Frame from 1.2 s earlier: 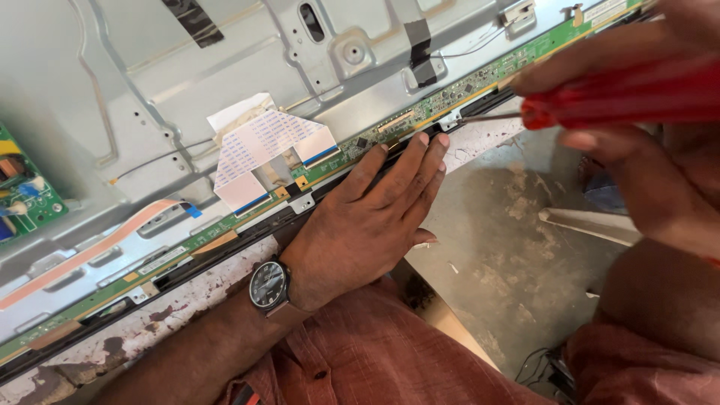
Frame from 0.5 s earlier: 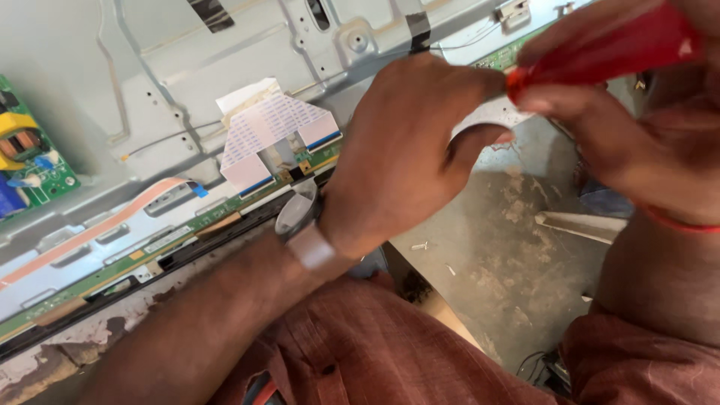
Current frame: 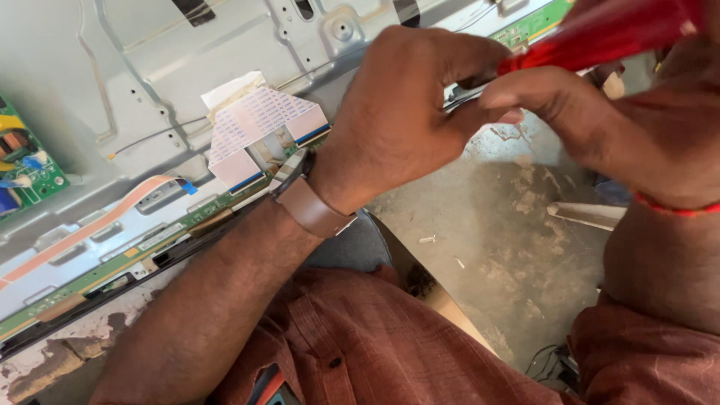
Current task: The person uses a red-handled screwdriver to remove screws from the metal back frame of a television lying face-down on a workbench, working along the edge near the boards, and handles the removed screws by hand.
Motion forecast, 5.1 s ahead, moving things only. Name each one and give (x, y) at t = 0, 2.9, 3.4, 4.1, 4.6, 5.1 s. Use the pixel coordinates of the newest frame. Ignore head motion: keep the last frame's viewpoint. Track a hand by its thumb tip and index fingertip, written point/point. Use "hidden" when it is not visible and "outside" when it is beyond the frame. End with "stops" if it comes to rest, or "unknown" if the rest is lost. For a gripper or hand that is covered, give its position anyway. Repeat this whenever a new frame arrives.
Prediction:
red-handled screwdriver: (557, 51) (561, 39) (556, 39) (681, 69) (544, 208) (532, 201)
right hand: (542, 95)/(504, 83) (533, 65)/(549, 11) (532, 46)/outside (627, 117)/outside (570, 227)/(678, 182) (565, 218)/(672, 178)

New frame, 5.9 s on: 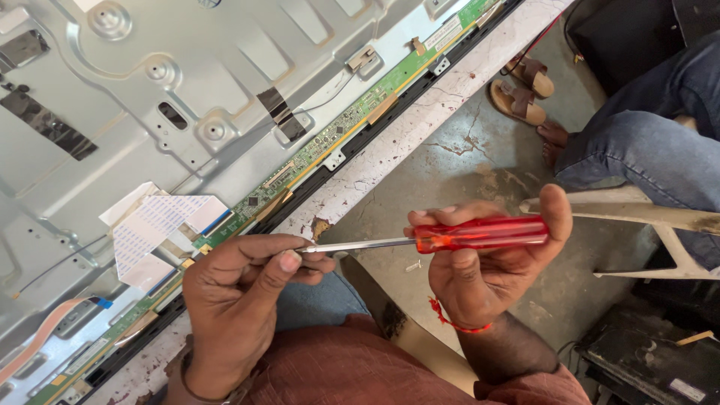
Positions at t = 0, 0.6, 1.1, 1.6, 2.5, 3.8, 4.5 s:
red-handled screwdriver: (436, 239) (458, 200) (610, 58) (582, 9) outside outside outside
small metal screw: (300, 250) (332, 214) (472, 60) (449, 53) (445, 53) stops
left hand: (289, 256)/(298, 239) (342, 224)/(350, 204) (355, 274)/(352, 236) (326, 270)/(327, 239) (327, 267)/(327, 236) (326, 271)/(326, 237) (326, 273)/(327, 239)
right hand: (463, 248)/(550, 195) (493, 206)/(542, 159) (651, 61)/(650, 44) (613, 16)/(587, 17) outside/(541, 1) (527, 4)/(517, 11) (519, 12)/(512, 15)

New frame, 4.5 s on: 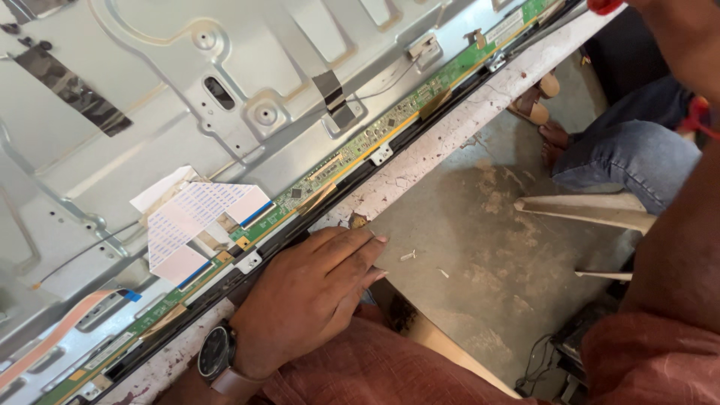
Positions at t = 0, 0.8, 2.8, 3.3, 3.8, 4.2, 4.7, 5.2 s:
red-handled screwdriver: (604, 4) (606, 10) hidden hidden hidden (502, 207) (492, 221) (497, 260)
small metal screw: hidden hidden hidden hidden hidden (334, 246) (318, 244) (333, 254)
left hand: (375, 280)/(379, 246) (375, 282)/(378, 249) (261, 267)/(269, 216) (50, 31)/(10, 16) unknown

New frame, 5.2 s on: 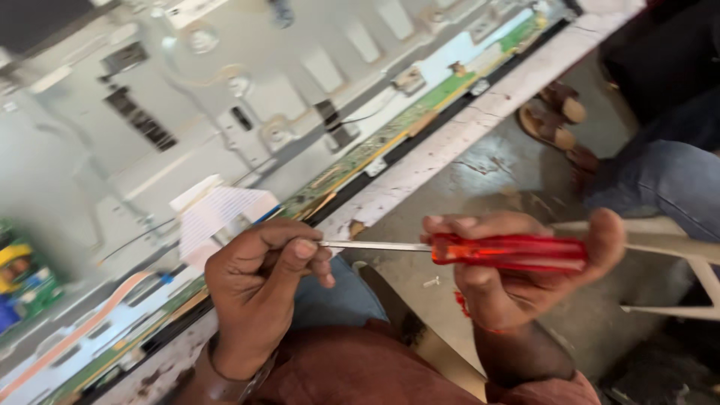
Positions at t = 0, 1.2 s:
red-handled screwdriver: (464, 250) (687, 0)
small metal screw: (318, 243) (572, 10)
left hand: (304, 241)/(315, 235) (363, 295)/(360, 253)
right hand: (471, 262)/(599, 214) outside

